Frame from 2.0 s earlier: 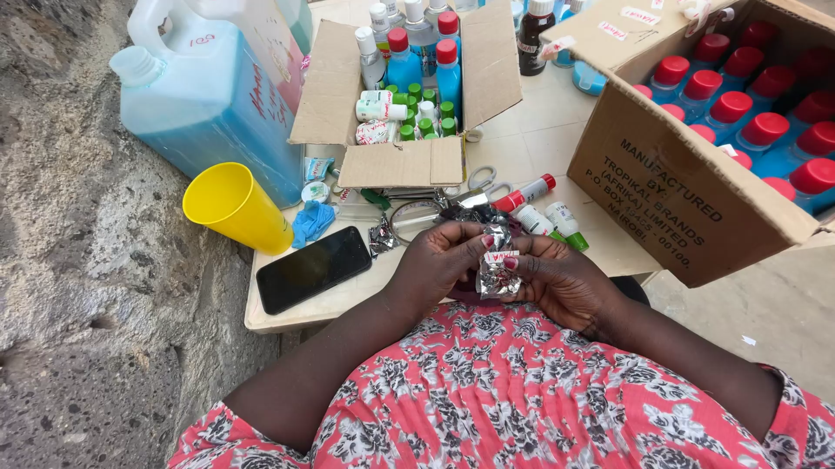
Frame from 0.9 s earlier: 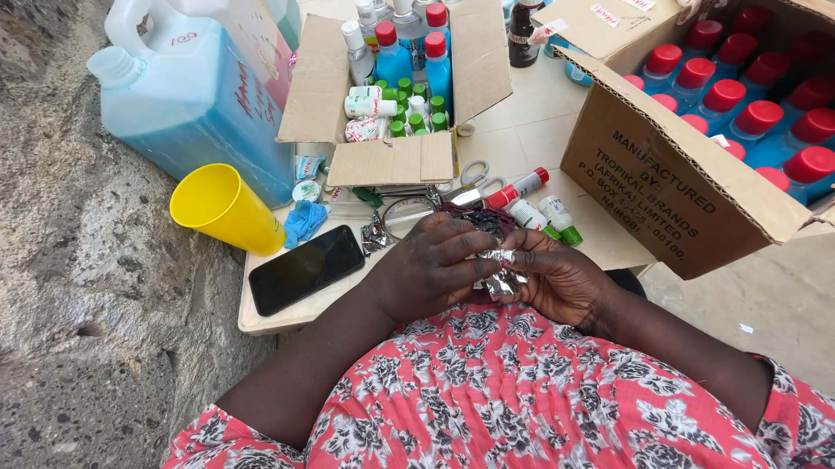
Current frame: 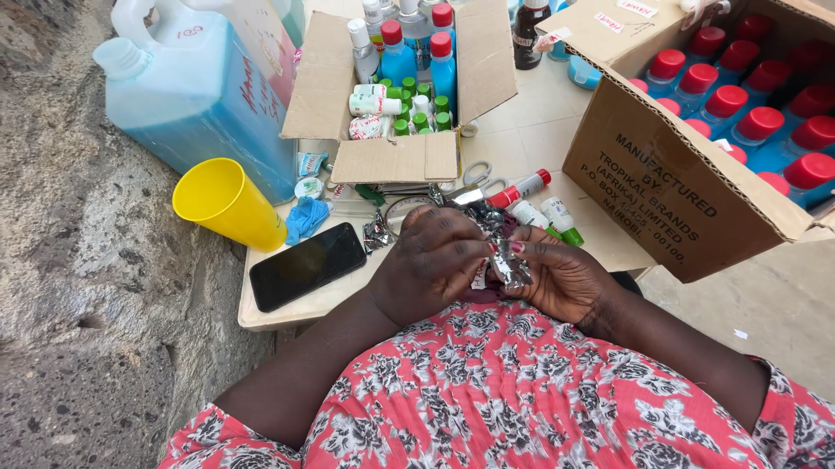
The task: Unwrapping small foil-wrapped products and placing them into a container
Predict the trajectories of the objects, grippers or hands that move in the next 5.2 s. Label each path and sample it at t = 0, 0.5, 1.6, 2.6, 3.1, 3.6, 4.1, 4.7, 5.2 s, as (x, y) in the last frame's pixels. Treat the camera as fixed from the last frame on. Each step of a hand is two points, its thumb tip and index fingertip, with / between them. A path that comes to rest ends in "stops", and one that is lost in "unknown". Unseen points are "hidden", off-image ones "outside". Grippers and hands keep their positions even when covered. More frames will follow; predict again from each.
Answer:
foil-wrapped white tablet: (506, 264) (505, 256) (490, 251) (497, 249) (496, 259) (498, 248) (504, 254) (495, 256) (495, 237)
left hand: (481, 255)/(489, 250) (487, 266)/(496, 238) (480, 249)/(476, 235) (488, 250)/(483, 247) (492, 261)/(491, 254) (496, 265)/(496, 257) (508, 284)/(503, 269) (490, 274)/(491, 258) (473, 247)/(472, 213)
right hand: (521, 247)/(514, 238) (522, 240)/(516, 228) (513, 252)/(499, 240) (507, 263)/(499, 260) (512, 245)/(503, 248) (509, 247)/(513, 257) (530, 218)/(501, 235) (512, 249)/(500, 243) (500, 260)/(504, 251)

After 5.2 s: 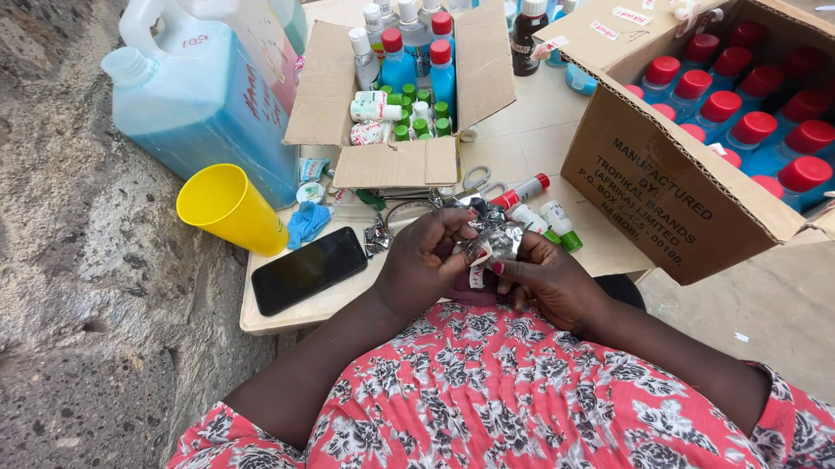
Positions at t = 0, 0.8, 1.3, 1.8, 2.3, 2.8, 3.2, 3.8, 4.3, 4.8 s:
foil-wrapped white tablet: (494, 242) (475, 243) (479, 248) (513, 263) (515, 262) (500, 254) (490, 251) (492, 252) (493, 256) (489, 249)
left hand: (472, 253)/(471, 218) (464, 223)/(457, 207) (468, 227)/(457, 208) (501, 263)/(513, 252) (509, 300)/(515, 292) (477, 255)/(483, 247) (477, 247)/(472, 213) (476, 256)/(488, 233) (478, 259)/(487, 254) (479, 262)/(490, 262)
right hand: (499, 265)/(504, 257) (487, 262)/(493, 253) (498, 253)/(501, 241) (498, 254)/(499, 248) (518, 255)/(507, 245) (519, 248)/(519, 247) (496, 253)/(501, 259) (507, 253)/(493, 248) (521, 251)/(499, 235) (515, 246)/(504, 241)

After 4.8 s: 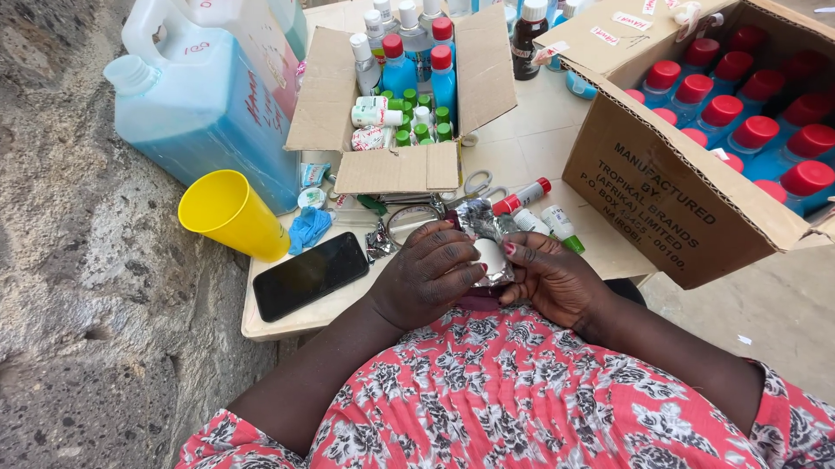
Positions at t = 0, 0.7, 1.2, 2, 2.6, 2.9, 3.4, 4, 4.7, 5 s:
foil-wrapped white tablet: (488, 253) (492, 267) (492, 266) (473, 243) (474, 245) (485, 244) (477, 246) (481, 237) (482, 252) (486, 255)
left hand: (478, 266)/(489, 266) (469, 261)/(476, 275) (468, 260)/(482, 262) (446, 239)/(445, 237) (440, 228)/(451, 224) (467, 253)/(462, 245) (464, 245)/(458, 239) (480, 249)/(460, 220) (475, 235)/(475, 229) (477, 236)/(478, 228)
right hand: (514, 250)/(503, 245) (510, 258)/(508, 253) (512, 258)/(507, 243) (499, 264)/(494, 237) (485, 243)/(484, 222) (491, 237)/(491, 219) (485, 241)/(486, 225) (488, 232)/(489, 214) (485, 245)/(487, 221) (481, 244)/(483, 222)

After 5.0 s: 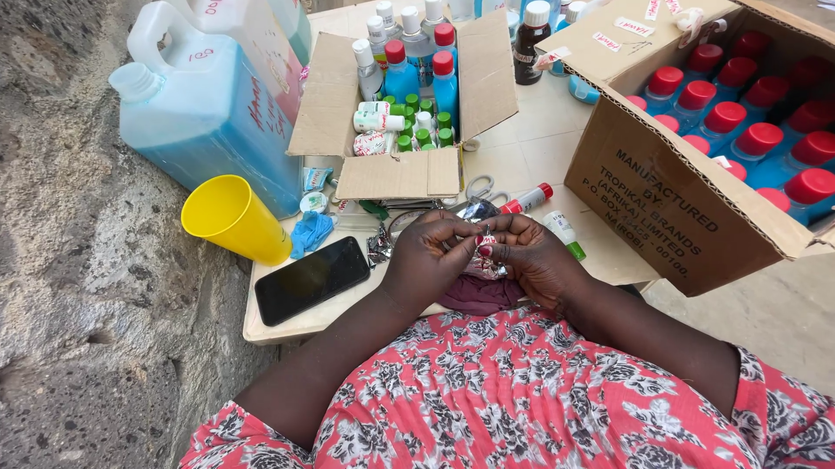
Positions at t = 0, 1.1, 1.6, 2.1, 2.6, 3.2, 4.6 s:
foil-wrapped white tablet: (484, 257) (478, 243) (475, 241) (478, 239) (502, 269) (488, 246) (514, 263)
small white label with red writing: (720, 162) (720, 162) (720, 162) (720, 162) (720, 162) (720, 162) (734, 146)
left hand: (476, 238)/(476, 230) (391, 216)/(399, 194) (432, 258)/(438, 236) (437, 238)/(462, 225) (667, 193)/(688, 115) (569, 82)/(571, 58) (734, 141)/(734, 139)
right hand: (479, 246)/(481, 224) (498, 248)/(502, 235) (504, 234)/(511, 217) (499, 244)/(508, 230) (502, 250)/(496, 235) (498, 241)/(507, 231) (504, 249)/(499, 228)

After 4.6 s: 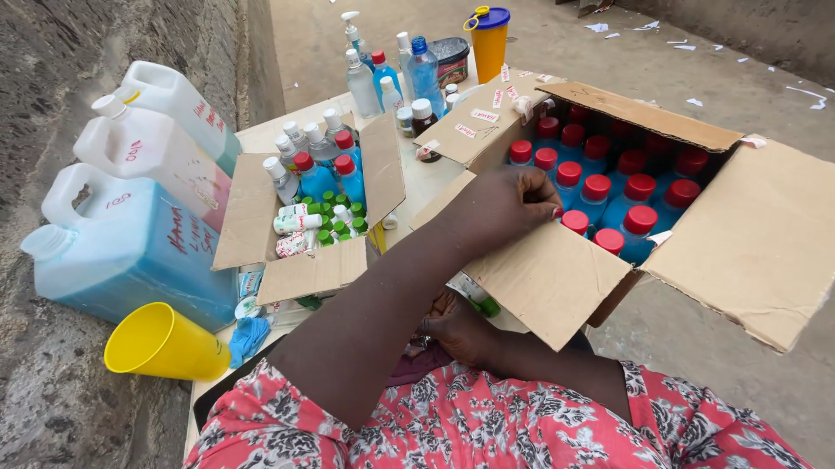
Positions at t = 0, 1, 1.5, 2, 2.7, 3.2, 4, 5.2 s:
foil-wrapped white tablet: (420, 339) (389, 338) (391, 340) (390, 332) (386, 342) (381, 341) (378, 323) (380, 328)
small white label with red writing: (557, 216) (380, 331) (393, 328) (392, 329) (385, 329) (384, 339) (389, 316) hidden
left hand: (552, 215)/(554, 212) (366, 320)/(366, 321) (376, 335)/(373, 335) (378, 346)/(382, 341) (374, 333)/(375, 321) (374, 352)/(375, 321) (388, 353)/(375, 322) (369, 346)/(366, 320)
right hand: (408, 328)/(402, 308) (399, 331)/(406, 316) (396, 333)/(399, 316) (398, 329)/(401, 313) (397, 333)/(397, 317) (395, 341)/(396, 322) (391, 318)/(384, 299) (391, 331)/(392, 313)

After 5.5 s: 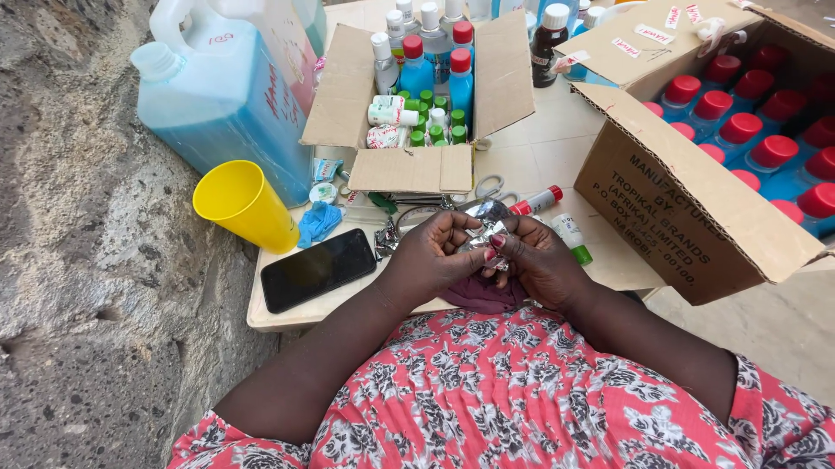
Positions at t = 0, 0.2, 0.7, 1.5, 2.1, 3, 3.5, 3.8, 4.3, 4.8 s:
foil-wrapped white tablet: (487, 242) (491, 246) (492, 250) (492, 237) (496, 235) (500, 244) (501, 241) (501, 241) (508, 238) (516, 235)
small white label with red writing: hidden hidden (487, 263) hidden hidden (499, 251) (504, 250) (507, 249) (511, 249) hidden
left hand: (482, 252)/(477, 228) (478, 248)/(477, 229) (485, 237)/(483, 232) (476, 232)/(469, 216) (485, 236)/(480, 232) (487, 232)/(492, 224) (488, 232)/(487, 231) (490, 232)/(492, 232) (510, 241)/(507, 232) (504, 251)/(511, 233)
right hand: (501, 239)/(498, 236) (499, 247)/(497, 237) (494, 252)/(495, 241) (510, 235)/(510, 226) (512, 234)/(516, 223) (505, 231)/(505, 226) (511, 235)/(512, 226) (508, 229)/(509, 227) (513, 223)/(510, 222) (517, 227)/(513, 223)

